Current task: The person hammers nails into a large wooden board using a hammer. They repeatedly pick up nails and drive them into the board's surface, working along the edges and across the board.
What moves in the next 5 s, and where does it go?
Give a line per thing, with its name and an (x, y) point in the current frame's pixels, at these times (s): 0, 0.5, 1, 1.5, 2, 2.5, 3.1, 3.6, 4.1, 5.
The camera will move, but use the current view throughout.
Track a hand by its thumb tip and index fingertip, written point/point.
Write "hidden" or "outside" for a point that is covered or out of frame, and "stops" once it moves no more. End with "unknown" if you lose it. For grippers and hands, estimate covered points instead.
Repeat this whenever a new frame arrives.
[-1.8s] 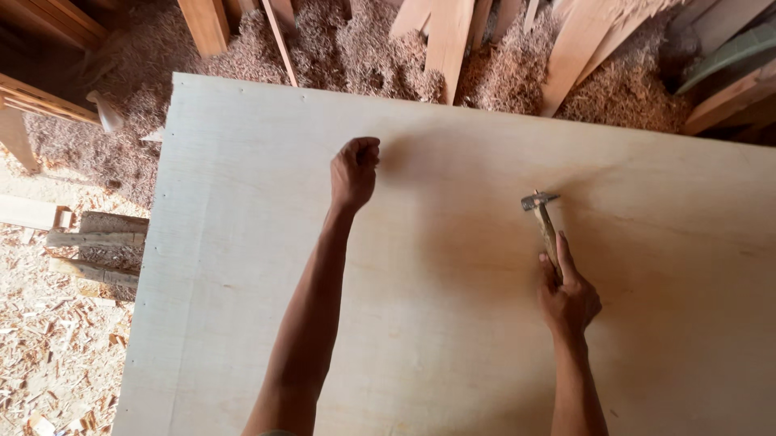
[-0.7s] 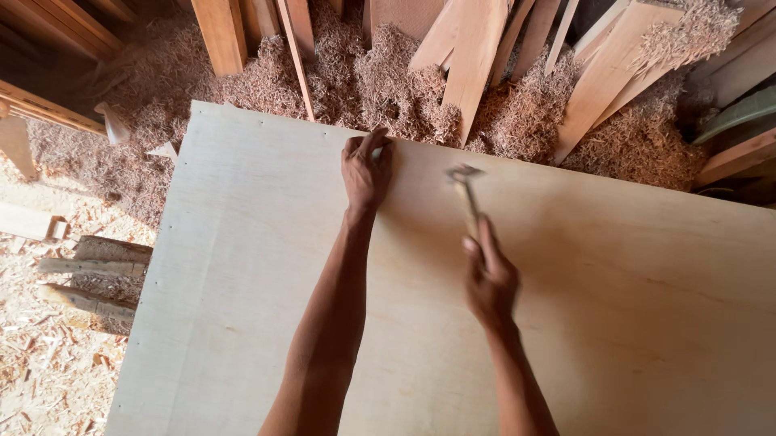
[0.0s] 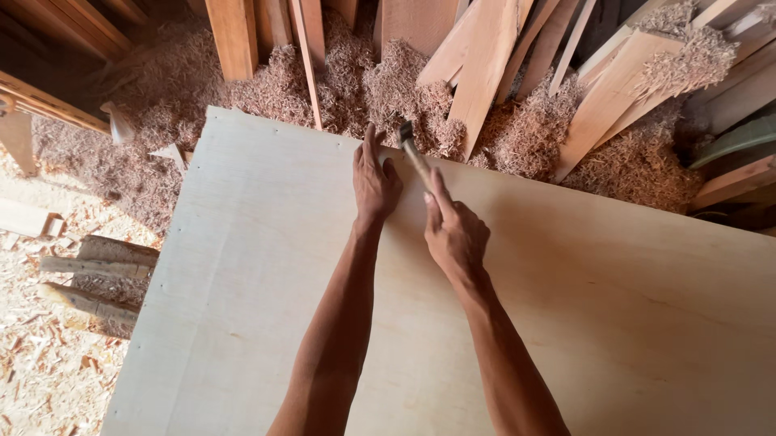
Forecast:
hammer with wooden handle: (417, 159) (422, 164) (424, 161) (477, 272) outside outside outside (536, 388) (522, 377) (469, 152)
small nail: hidden hidden hidden hidden outside outside outside (491, 295) (421, 142) (434, 139)
left hand: (384, 161)/(368, 120) (384, 162)/(372, 124) (383, 162)/(374, 124) (388, 154)/(396, 142) (411, 223)/(386, 188) outside outside (448, 220)/(445, 205) (423, 144)/(423, 141) (431, 147)/(423, 129)
right hand: (427, 196)/(437, 167) (433, 201)/(442, 171) (436, 204)/(443, 169) (483, 309)/(496, 278) outside outside outside (544, 427)/(555, 405) (520, 405)/(529, 384) (478, 191)/(491, 157)

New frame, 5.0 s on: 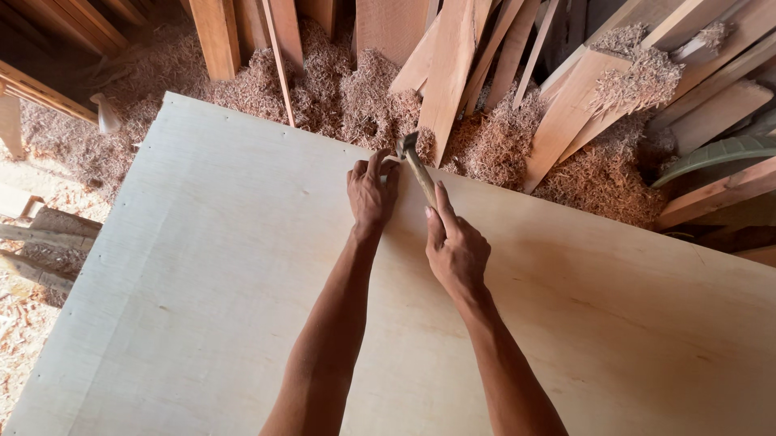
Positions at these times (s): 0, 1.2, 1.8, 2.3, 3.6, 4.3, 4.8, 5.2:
hammer with wooden handle: (421, 173) (414, 177) (447, 204) outside outside outside outside outside
black plastic bag: outside outside outside outside outside outside outside (686, 399)
left hand: (396, 167)/(388, 150) (379, 162)/(370, 137) (402, 167)/(390, 145) (427, 170)/(425, 139) (745, 295)/(737, 253) outside outside (647, 434)/(652, 431)
right hand: (429, 210)/(441, 178) (422, 214)/(430, 183) (444, 236)/(451, 204) outside outside outside outside outside

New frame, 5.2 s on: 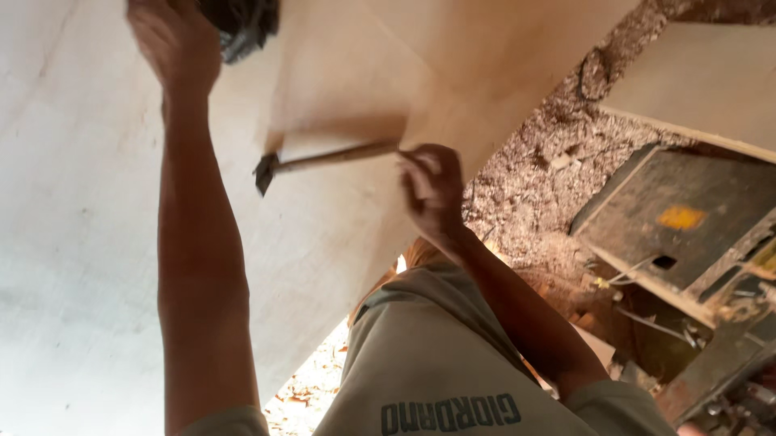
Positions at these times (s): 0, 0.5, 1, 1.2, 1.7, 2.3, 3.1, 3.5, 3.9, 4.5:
hammer with wooden handle: (321, 159) (321, 159) (321, 159) (321, 159) (321, 159) (154, 101) (177, 135) outside outside outside
bunch of small nails: hidden (190, 28) (214, 49) (223, 47) (209, 35) (208, 42) stops
left hand: (162, 4)/outside (182, 26)/(188, 28) (209, 49)/(213, 51) (218, 48)/(222, 49) (186, 31)/(189, 19) (123, 45)/(133, 51) outside outside outside outside
right hand: (405, 172)/(402, 158) (383, 252)/(385, 227) (363, 241)/(360, 236) (402, 183)/(398, 176) (382, 123)/(383, 103) (258, 134)/(239, 111) (240, 133)/(236, 118) (69, 96)/(75, 77) outside outside

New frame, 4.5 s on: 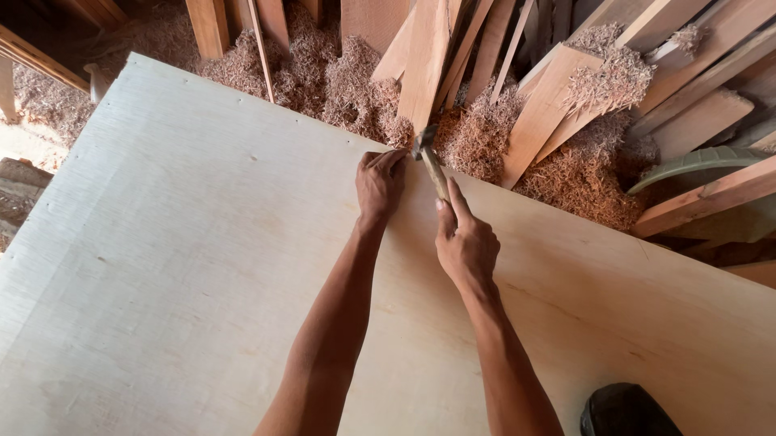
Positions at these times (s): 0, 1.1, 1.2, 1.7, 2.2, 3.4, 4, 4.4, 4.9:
hammer with wooden handle: (434, 170) (430, 161) (430, 154) (421, 161) (554, 251) (589, 289) (581, 290) (539, 258) (487, 197)
left hand: (403, 157)/(405, 149) (386, 168)/(372, 126) (385, 169)/(374, 126) (384, 172)/(377, 128) (411, 183)/(400, 158) (463, 235)/(471, 231) (472, 194)/(472, 191) (479, 196)/(479, 192) (475, 196)/(476, 181)
right hand: (442, 207)/(453, 182) (440, 206)/(447, 173) (437, 199)/(449, 169) (444, 204)/(444, 169) (572, 314)/(586, 282) (616, 357)/(636, 330) (602, 343)/(618, 318) (559, 311)/(578, 285) (512, 254)/(528, 224)

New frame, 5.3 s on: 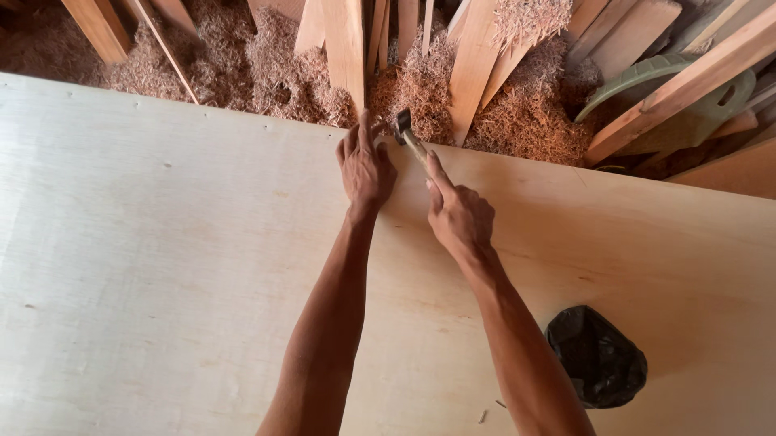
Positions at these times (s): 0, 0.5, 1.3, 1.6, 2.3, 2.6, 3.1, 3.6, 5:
hammer with wooden handle: (416, 145) (428, 147) (467, 185) (586, 275) (625, 301) (628, 298) (621, 297) (611, 293) (472, 155)
left hand: (379, 143)/(362, 107) (375, 146)/(368, 114) (401, 148)/(391, 130) (427, 284)/(428, 269) (502, 394)/(500, 393) (481, 399)/(483, 391) (485, 426)/(483, 422) (457, 224)/(461, 222) (447, 148)/(436, 128)
right hand: (432, 191)/(435, 155) (431, 184)/(441, 151) (482, 224)/(484, 191) (593, 309)/(605, 286) (628, 336)/(644, 312) (630, 335)/(649, 313) (623, 330)/(640, 307) (614, 326)/(630, 300) (484, 195)/(496, 163)

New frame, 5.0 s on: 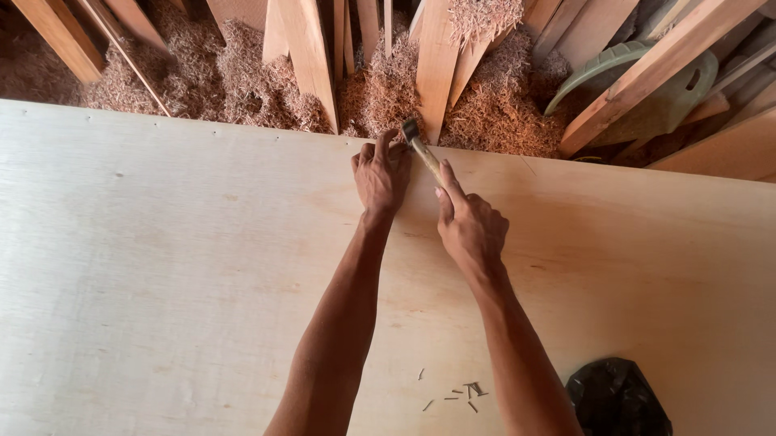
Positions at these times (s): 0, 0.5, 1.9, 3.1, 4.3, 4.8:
hammer with wooden handle: (426, 155) (453, 143) (591, 266) (583, 262) (523, 159) (549, 138)
left hand: (406, 150)/(395, 130) (388, 149)/(379, 119) (394, 262)/(394, 244) (487, 207)/(489, 201) (487, 148)/(482, 126) (465, 151)/(459, 116)
right hand: (440, 195)/(450, 163) (447, 184)/(462, 154) (587, 301)/(604, 276) (585, 300)/(600, 272) (531, 196)/(547, 165) (542, 186)/(569, 154)

